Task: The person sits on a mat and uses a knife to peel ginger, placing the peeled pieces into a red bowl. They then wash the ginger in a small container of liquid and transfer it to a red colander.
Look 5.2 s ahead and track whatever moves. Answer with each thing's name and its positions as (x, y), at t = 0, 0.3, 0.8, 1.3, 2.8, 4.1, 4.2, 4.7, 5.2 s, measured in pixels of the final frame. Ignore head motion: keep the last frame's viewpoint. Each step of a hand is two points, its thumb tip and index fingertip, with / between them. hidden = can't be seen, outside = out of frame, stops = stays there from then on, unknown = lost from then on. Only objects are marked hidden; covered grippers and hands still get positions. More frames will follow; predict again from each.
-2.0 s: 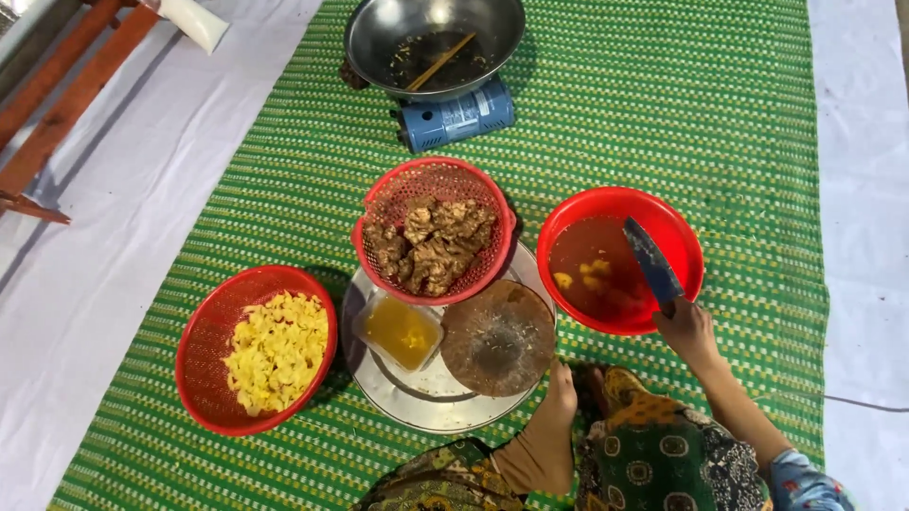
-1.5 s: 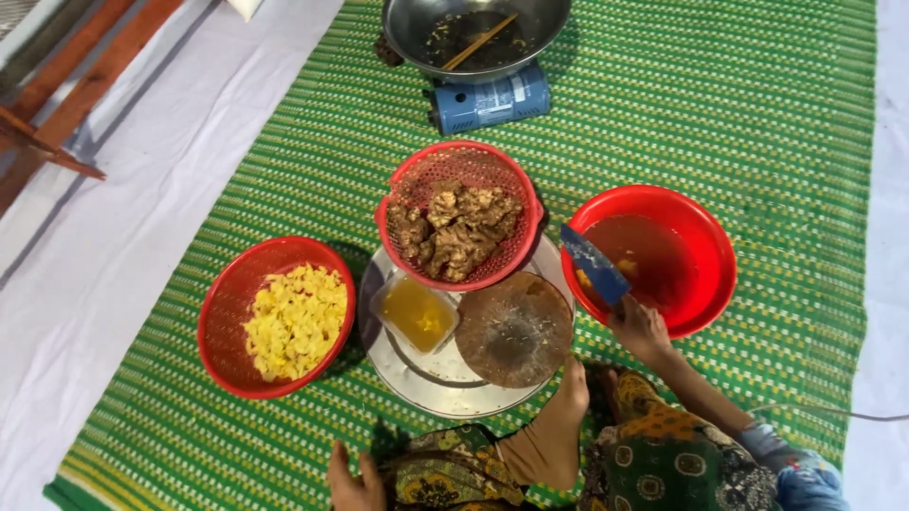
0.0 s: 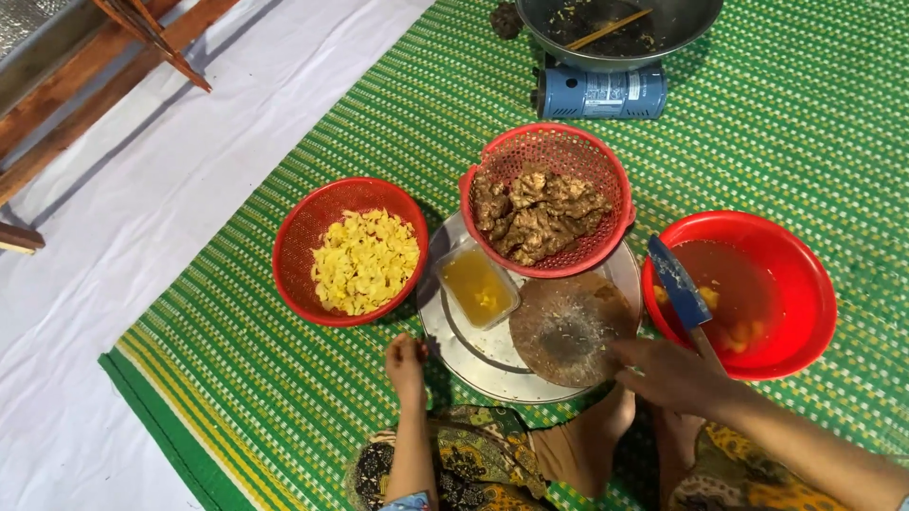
left hand: (407, 337)/(406, 336) (441, 314)/(432, 300) (460, 299)/(457, 271) (459, 300)/(462, 277) (463, 275)/(465, 261) (459, 280)/(461, 260) (461, 282)/(462, 261) (457, 281)/(461, 268) (455, 283)/(449, 259)
right hand: (616, 375)/(603, 341) (546, 352)/(547, 345) (480, 296)/(489, 300) (484, 305)/(485, 311) (475, 294)/(475, 288) (464, 285)/(462, 275) (468, 284)/(464, 277) (467, 291)/(464, 285) (466, 282)/(461, 275)

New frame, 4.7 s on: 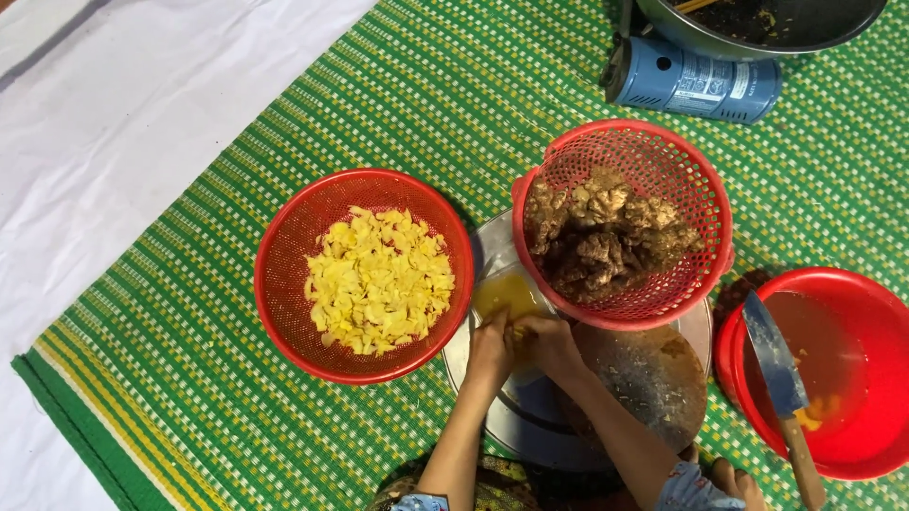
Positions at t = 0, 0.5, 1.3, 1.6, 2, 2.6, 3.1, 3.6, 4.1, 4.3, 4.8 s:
handful of yellow ginger slices: (520, 332) (526, 326) (513, 354) (512, 352) (513, 349) hidden hidden hidden (502, 345) (503, 339) (516, 341)
left hand: (510, 328)/(514, 307) (510, 334)/(503, 299) (518, 365)/(513, 342) (512, 369)/(507, 345) (509, 366)/(503, 345) (519, 367)/(511, 347) (519, 366)/(511, 347) (499, 356)/(491, 337) (499, 356)/(492, 336) (500, 356)/(494, 335) (521, 348)/(513, 324)
right hand: (516, 335)/(513, 327) (521, 330)/(514, 319) (517, 319)/(515, 318) (518, 318)/(513, 306) (528, 324)/(521, 314) (428, 278)/(408, 258) (413, 285)/(393, 276) (471, 275)/(471, 267) (515, 320)/(512, 312) (514, 319)/(518, 313) (514, 331)/(514, 331)

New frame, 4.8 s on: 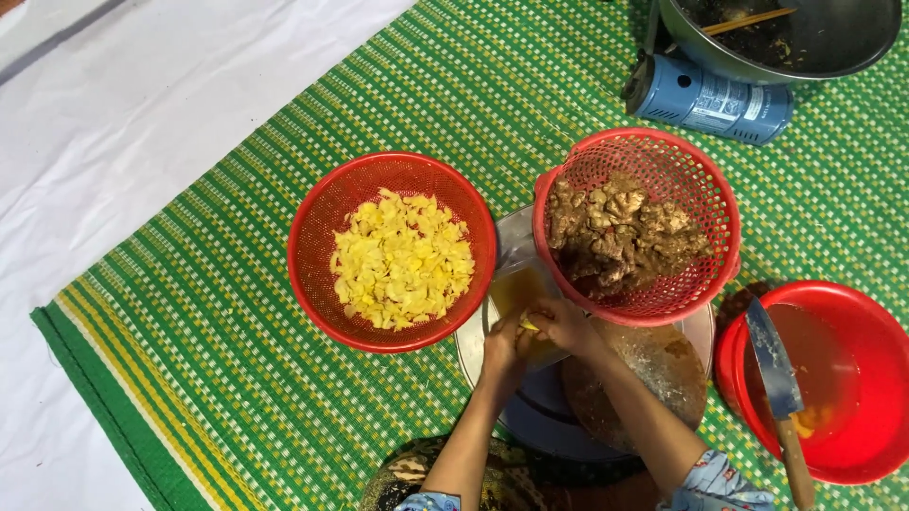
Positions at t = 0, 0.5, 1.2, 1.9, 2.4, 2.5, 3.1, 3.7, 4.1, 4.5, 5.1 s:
left hand: (535, 331)/(529, 308) (537, 333)/(531, 319) (535, 328)/(534, 326) (527, 329)/(525, 333) (531, 329)/(524, 325) (531, 330)/(525, 324) (519, 336)/(521, 339) (525, 332)/(515, 328) (521, 332)/(515, 327) (526, 330)/(519, 322) (534, 330)/(532, 317)
right hand: (527, 319)/(526, 319) (536, 326)/(533, 312) (531, 320)/(535, 311) (534, 309)/(541, 306) (532, 286)/(536, 284) (514, 268)/(513, 261) (428, 241)/(418, 234) (531, 307)/(532, 307) (526, 316)/(520, 312) (536, 314)/(549, 314) (526, 328)/(534, 309)

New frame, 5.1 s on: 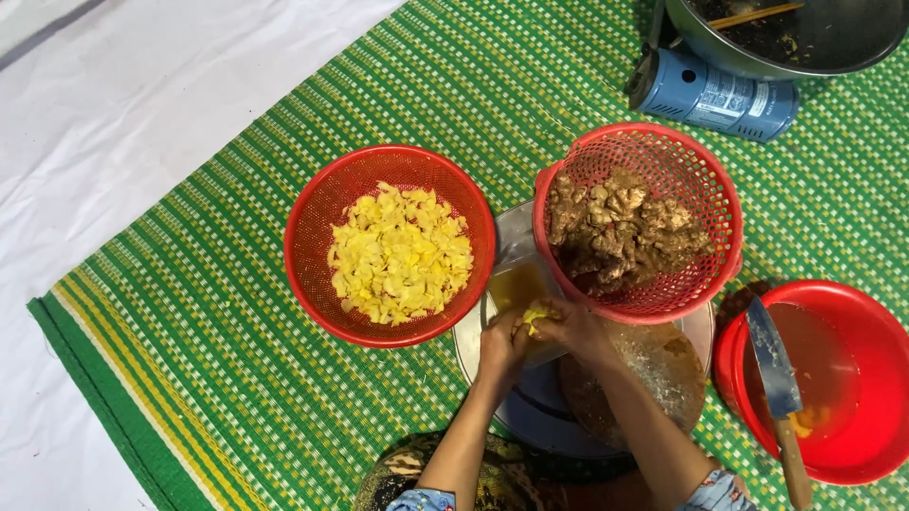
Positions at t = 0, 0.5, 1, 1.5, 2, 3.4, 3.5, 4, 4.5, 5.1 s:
left hand: (529, 328)/(528, 315) (527, 326)/(528, 318) (527, 325)/(526, 321) (531, 326)/(528, 326) (529, 326)/(526, 325) (531, 326)/(521, 325) (532, 325)/(521, 323) (531, 328)/(525, 323) (524, 334)/(525, 344) (530, 323)/(525, 316)
right hand: (522, 326)/(529, 307) (530, 327)/(526, 317) (542, 315)/(538, 308) (536, 309)/(539, 304) (540, 323)/(538, 309) (546, 302)/(545, 299) (545, 311)/(547, 309) (435, 233)/(414, 209) (425, 240)/(411, 206) (505, 250)/(499, 235)

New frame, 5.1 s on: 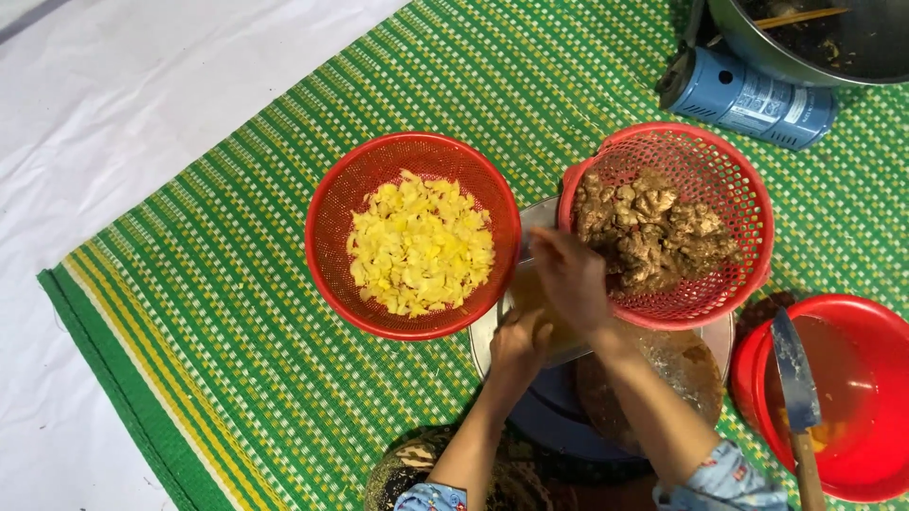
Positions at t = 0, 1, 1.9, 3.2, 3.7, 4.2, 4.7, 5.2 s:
right hand: (530, 248)/(525, 234) (541, 322)/(546, 315) (548, 332)/(545, 306) (564, 328)/(556, 306) (553, 326)/(554, 308) (560, 306)/(559, 297) (553, 313)/(557, 305) (554, 314)/(556, 304)

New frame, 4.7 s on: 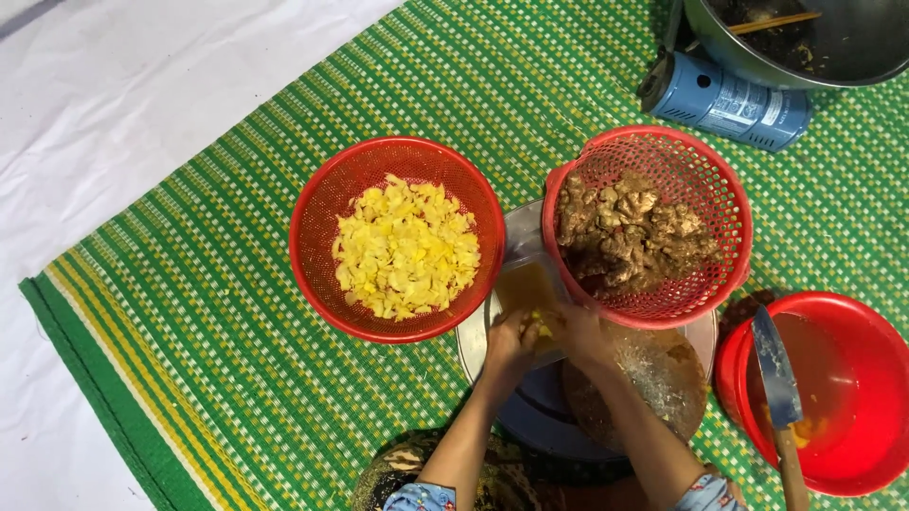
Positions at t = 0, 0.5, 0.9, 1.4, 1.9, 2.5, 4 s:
left hand: (539, 325)/(536, 317) (540, 326)/(539, 329) (539, 323)/(542, 324) (539, 322)/(542, 322) (543, 323)/(539, 328) (537, 334)/(529, 338) (544, 340)/(541, 336)
right hand: (541, 315)/(545, 307) (542, 316)/(544, 306) (541, 322)/(545, 304) (559, 304)/(560, 296) (556, 314)/(550, 304) (562, 303)/(554, 298) (494, 301)/(491, 257)

